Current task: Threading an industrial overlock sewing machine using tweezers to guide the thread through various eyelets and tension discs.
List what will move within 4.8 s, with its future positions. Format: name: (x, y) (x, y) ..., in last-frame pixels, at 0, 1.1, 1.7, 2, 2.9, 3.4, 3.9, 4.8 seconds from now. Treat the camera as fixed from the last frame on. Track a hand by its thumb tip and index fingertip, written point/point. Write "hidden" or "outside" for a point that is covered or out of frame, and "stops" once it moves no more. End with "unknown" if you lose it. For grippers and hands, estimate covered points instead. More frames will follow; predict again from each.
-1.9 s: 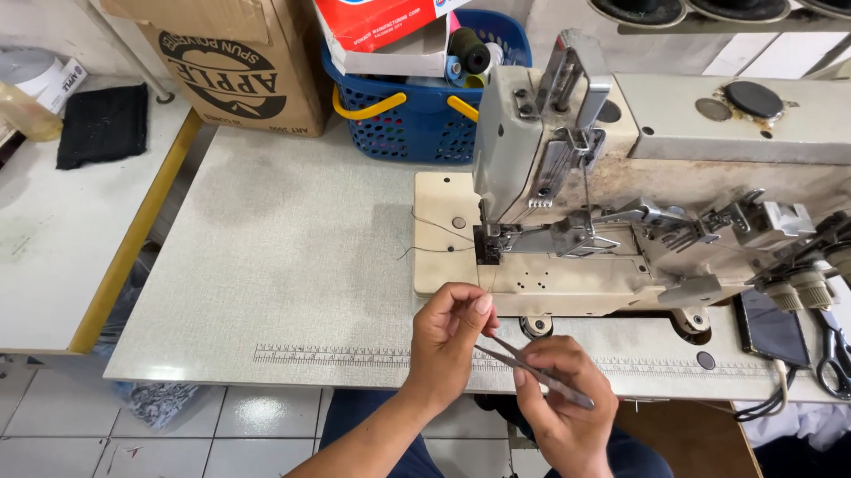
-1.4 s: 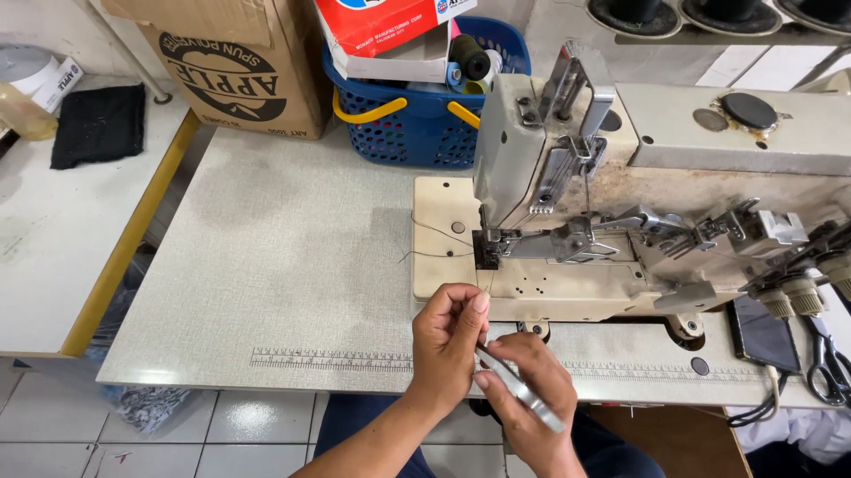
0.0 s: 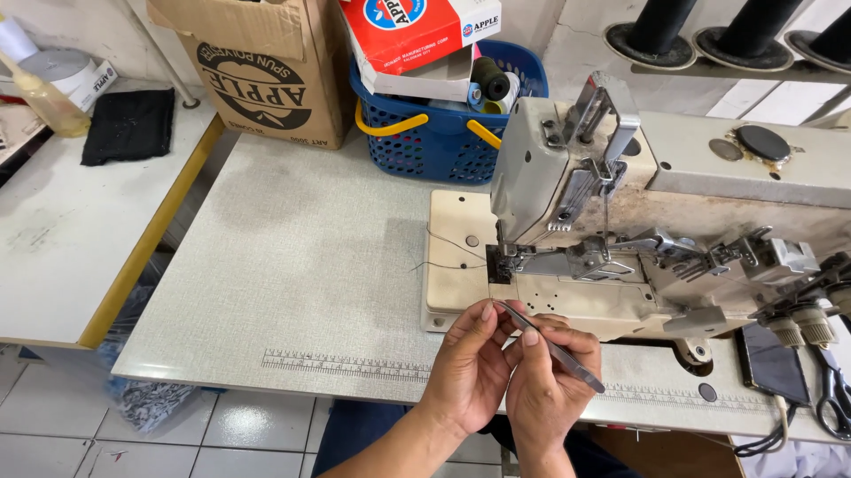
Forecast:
metal tweezers: (553, 348) (551, 347) (552, 347) (553, 345) (557, 289) stops
left hand: (492, 311)/(501, 311) (490, 315)/(497, 310) (492, 314)/(499, 313) (492, 313)/(502, 309) (461, 319)/(463, 310) (464, 321)/(459, 300) stops
right hand: (532, 334)/(549, 338) (528, 332)/(543, 337) (531, 328)/(546, 335) (532, 329)/(547, 335) (534, 281)/(538, 282) (528, 279)/(529, 283) stops

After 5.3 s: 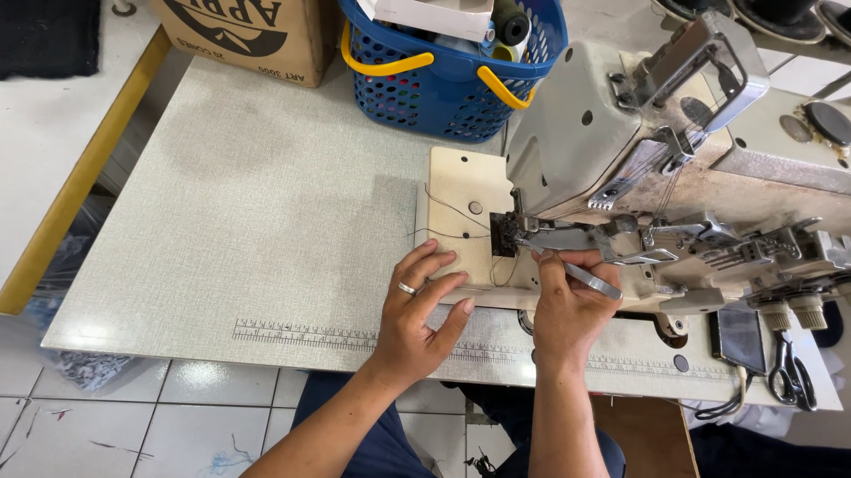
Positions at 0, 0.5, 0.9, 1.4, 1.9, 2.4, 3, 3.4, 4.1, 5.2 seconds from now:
right hand: (545, 254)/(548, 258) (545, 254)/(548, 258) (546, 254)/(551, 258) (546, 254)/(550, 259) (545, 253)/(548, 258) (545, 253)/(549, 258) (546, 251)/(549, 256) (546, 251)/(552, 258) (548, 254)/(555, 260) (555, 253)/(566, 259)

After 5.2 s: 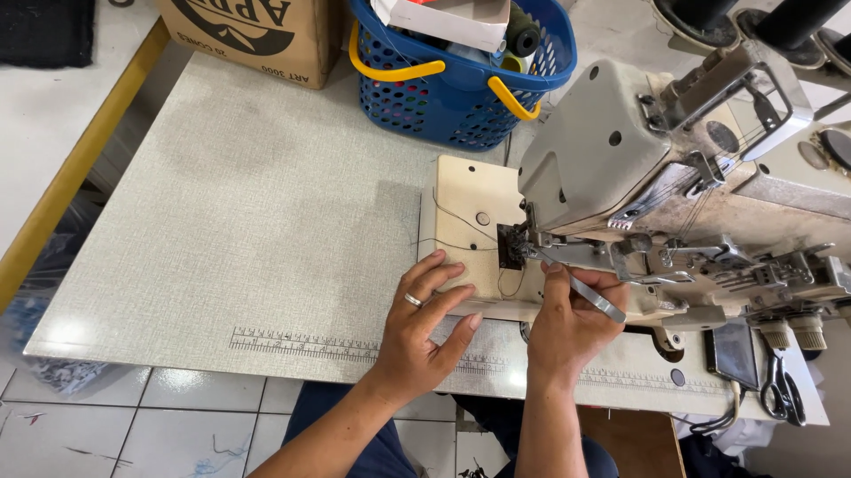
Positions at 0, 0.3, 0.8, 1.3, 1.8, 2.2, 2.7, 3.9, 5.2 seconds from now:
metal tweezers: (580, 287) (577, 282) (607, 306) (701, 365) (707, 363) (569, 322) (556, 364) (560, 390) (674, 386)
dark thread strand: (511, 292) (510, 292) (522, 276) (599, 278) (577, 287) stops
dark thread strand: (457, 247) (457, 247) (457, 247) (457, 247) (504, 257) (514, 302) (509, 301) (506, 308) (511, 295)
left hand: (476, 316)/(475, 292) (476, 315)/(475, 291) (477, 315)/(476, 291) (489, 314)/(487, 290) (522, 269)/(515, 261) (540, 362)/(531, 358) (544, 259)/(530, 268) (529, 253)/(520, 275) (549, 356)/(545, 359)
right hand: (562, 269)/(573, 275) (558, 266)/(570, 273) (585, 285)/(608, 298) (682, 337)/(697, 361) (701, 347)/(712, 352) (553, 318)/(536, 308) (512, 355)/(514, 362) (518, 379)/(516, 393) (707, 372)/(672, 360)

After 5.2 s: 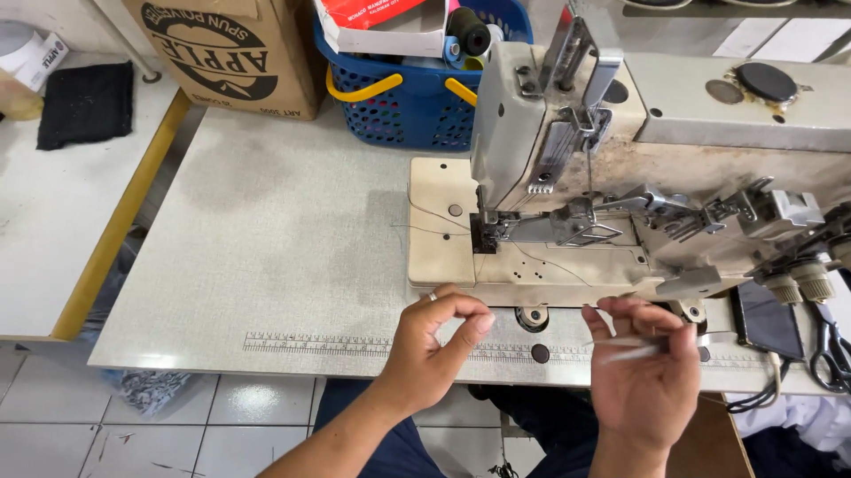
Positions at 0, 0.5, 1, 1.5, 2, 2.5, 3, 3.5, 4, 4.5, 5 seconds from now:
metal tweezers: (638, 348) (529, 361) (574, 355) (545, 331) (544, 327) (543, 328) (541, 324) (545, 268) stops
left hand: (493, 324)/(495, 329) (479, 299)/(485, 301) (482, 299)/(489, 299) (479, 298)/(484, 298) (478, 298)/(483, 298) (474, 298)/(480, 299) (475, 297)/(482, 299) (419, 332)/(423, 307) (382, 294)/(390, 282) (381, 291)/(391, 279) (462, 240)/(484, 231)
right hand: (672, 330)/(633, 321) (495, 352)/(517, 323) (540, 336)/(554, 330) (528, 318)/(546, 323) (526, 317)/(546, 319) (524, 317)/(544, 319) (521, 310)/(540, 314) (521, 252)/(534, 260) (516, 250)/(521, 252) stops

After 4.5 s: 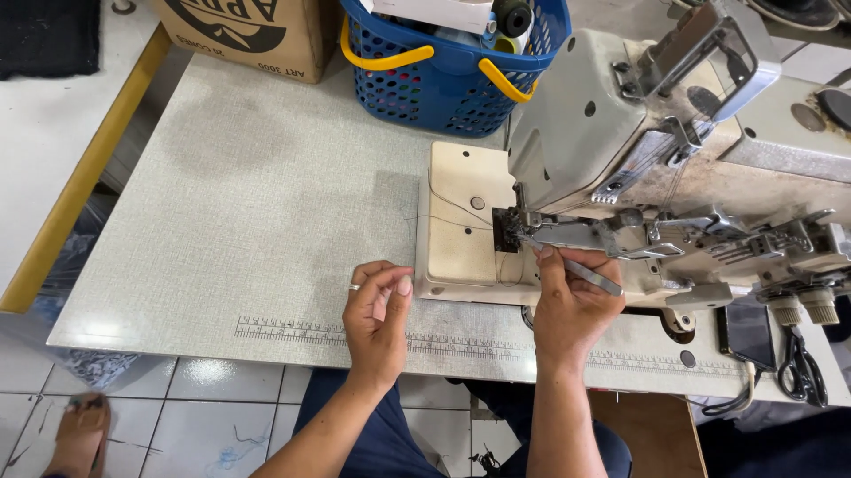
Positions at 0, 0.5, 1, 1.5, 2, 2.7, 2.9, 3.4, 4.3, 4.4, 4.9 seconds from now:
left hand: (405, 283)/(414, 270) (492, 235)/(515, 227) (484, 232)/(512, 229) (480, 226)/(513, 231) (470, 213)/(500, 209) (481, 225)/(514, 224) (481, 223)/(512, 225) (474, 217)/(501, 216) stops

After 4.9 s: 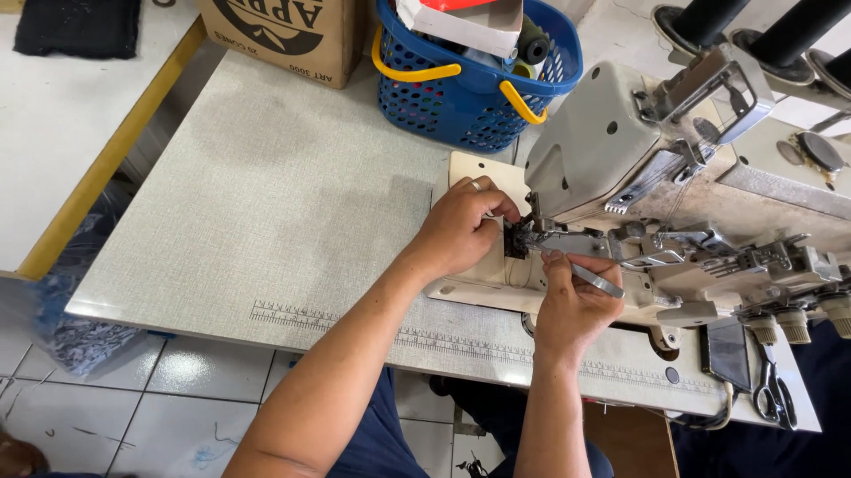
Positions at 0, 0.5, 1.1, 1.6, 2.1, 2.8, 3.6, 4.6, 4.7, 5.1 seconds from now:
metal tweezers: (576, 270) (576, 271) (577, 275) (575, 270) (572, 272) (588, 328) (484, 215) (517, 239) stops
left hand: (486, 224)/(513, 224) (485, 224)/(512, 224) (486, 227)/(514, 227) (486, 226)/(512, 224) (488, 226)/(511, 224) (511, 326)/(506, 287) (480, 202)/(482, 206) (513, 235)/(498, 253) (513, 236)/(498, 253) (522, 240)/(501, 263)
right hand: (557, 255)/(564, 260) (557, 254)/(564, 259) (559, 257)/(566, 264) (554, 253)/(563, 260) (552, 257)/(559, 262) (581, 329)/(596, 321) (469, 330)/(476, 346) (467, 342)/(483, 353) stops

